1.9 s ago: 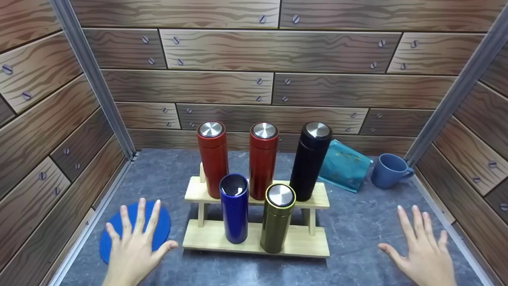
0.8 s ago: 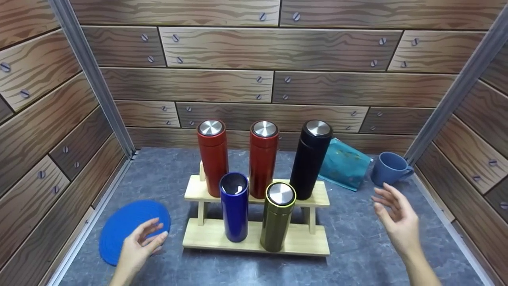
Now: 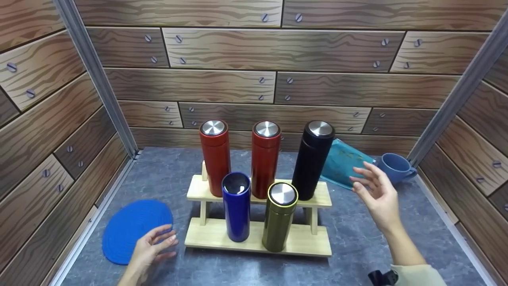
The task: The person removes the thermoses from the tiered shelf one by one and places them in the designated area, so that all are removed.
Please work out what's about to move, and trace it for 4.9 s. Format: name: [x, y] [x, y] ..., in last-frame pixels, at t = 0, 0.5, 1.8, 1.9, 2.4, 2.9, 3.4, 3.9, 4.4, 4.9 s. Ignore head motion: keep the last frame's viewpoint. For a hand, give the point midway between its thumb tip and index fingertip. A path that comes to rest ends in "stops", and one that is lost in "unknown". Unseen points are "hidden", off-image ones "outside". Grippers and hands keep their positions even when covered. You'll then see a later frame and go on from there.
black thermos: [312, 160] [312, 160] [312, 160] [312, 160] [319, 163] [342, 165] [366, 169] [368, 182] [360, 188] [354, 191]
left hand: [184, 231] [190, 236] [198, 237] stops
right hand: [363, 176] [348, 162] [324, 155] [324, 155] [333, 159] [357, 162] [381, 167] [382, 178] [372, 185] [367, 188]

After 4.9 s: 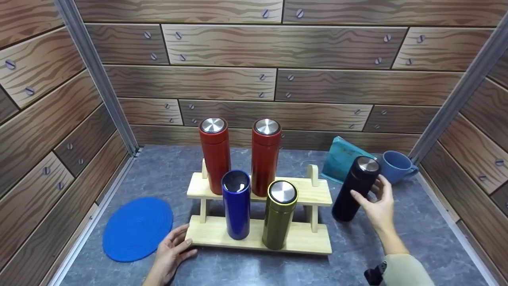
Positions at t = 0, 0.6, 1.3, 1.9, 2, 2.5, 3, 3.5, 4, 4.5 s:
right hand: [368, 186] [365, 188] [373, 194] [376, 202] [373, 202] [354, 197] [337, 186] [317, 168] [298, 158] [290, 147]

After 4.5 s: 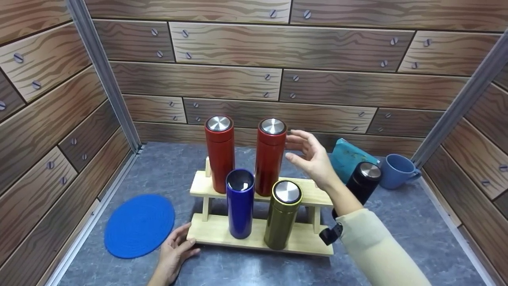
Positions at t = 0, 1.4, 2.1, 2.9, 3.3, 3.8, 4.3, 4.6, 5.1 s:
red thermos: [269, 157] [274, 159] [298, 161] [324, 166] [338, 171] [359, 177] [376, 187] [386, 192] [394, 198]
right hand: [295, 148] [287, 141] [311, 143] [340, 148] [356, 153] [380, 159] [400, 171] [409, 177] [414, 184]

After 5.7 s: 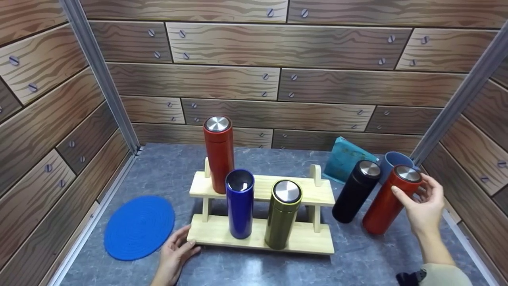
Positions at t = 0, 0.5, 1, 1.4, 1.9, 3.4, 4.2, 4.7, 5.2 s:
right hand: [410, 184] [405, 180] [402, 181] [402, 183] [407, 194] [377, 190] [339, 173] [312, 166] [285, 160]

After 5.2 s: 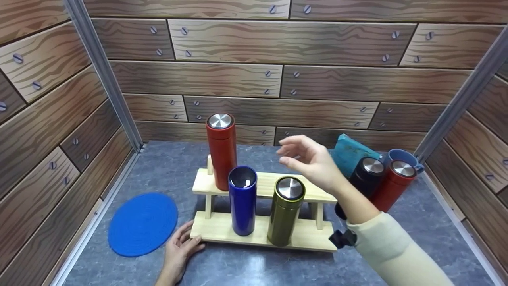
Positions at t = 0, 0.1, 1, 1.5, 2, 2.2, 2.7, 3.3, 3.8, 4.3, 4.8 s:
red thermos: [223, 152] [223, 152] [223, 152] [223, 152] [223, 152] [223, 152] [228, 145] [248, 143] [264, 148] [280, 154] [300, 157]
right hand: [288, 157] [281, 157] [244, 142] [238, 130] [229, 131] [227, 132] [233, 124] [253, 123] [273, 125] [292, 131] [315, 135]

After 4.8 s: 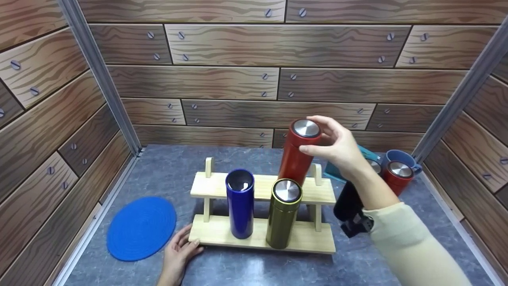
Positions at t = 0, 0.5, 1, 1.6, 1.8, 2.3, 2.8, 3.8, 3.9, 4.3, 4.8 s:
red thermos: [297, 159] [323, 167] [351, 177] [374, 193] [377, 198] [398, 206] [418, 208] [414, 195] stops
right hand: [311, 137] [338, 144] [370, 153] [395, 173] [398, 179] [419, 188] [438, 189] [432, 180] [431, 180] [430, 180] [434, 184]

